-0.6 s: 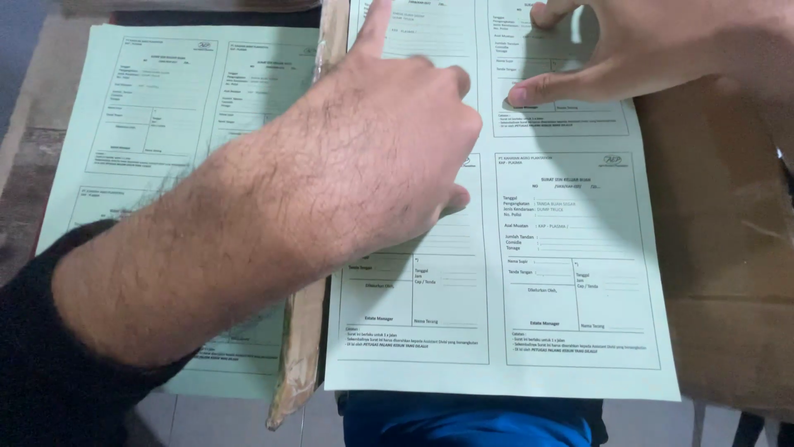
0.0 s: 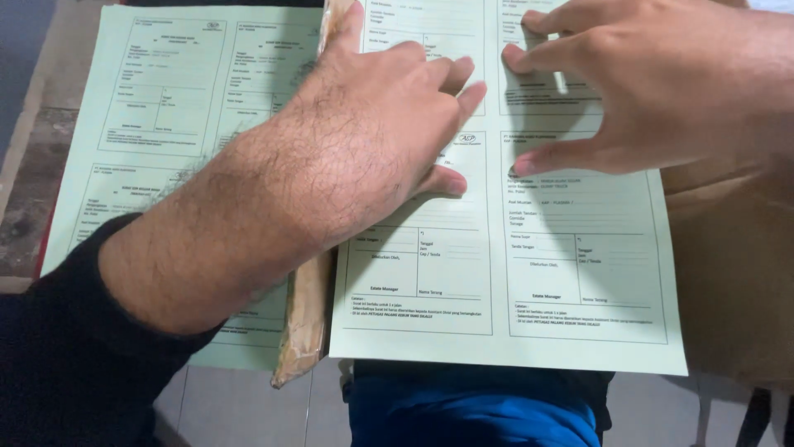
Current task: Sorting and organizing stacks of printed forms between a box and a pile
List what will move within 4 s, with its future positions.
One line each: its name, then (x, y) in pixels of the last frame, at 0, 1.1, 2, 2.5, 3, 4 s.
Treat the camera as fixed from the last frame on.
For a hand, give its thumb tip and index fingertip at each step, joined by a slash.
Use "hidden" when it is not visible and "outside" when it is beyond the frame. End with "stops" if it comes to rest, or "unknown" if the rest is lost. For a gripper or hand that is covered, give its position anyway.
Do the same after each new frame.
left hand: (458, 195)/(461, 99) (439, 247)/(468, 55) (492, 221)/(526, 48) (511, 208)/(528, 54) (544, 165)/(510, 58) outside
right hand: (516, 179)/(512, 52) (539, 256)/(507, 49) outside/(537, 234) (627, 409)/(581, 318) unknown

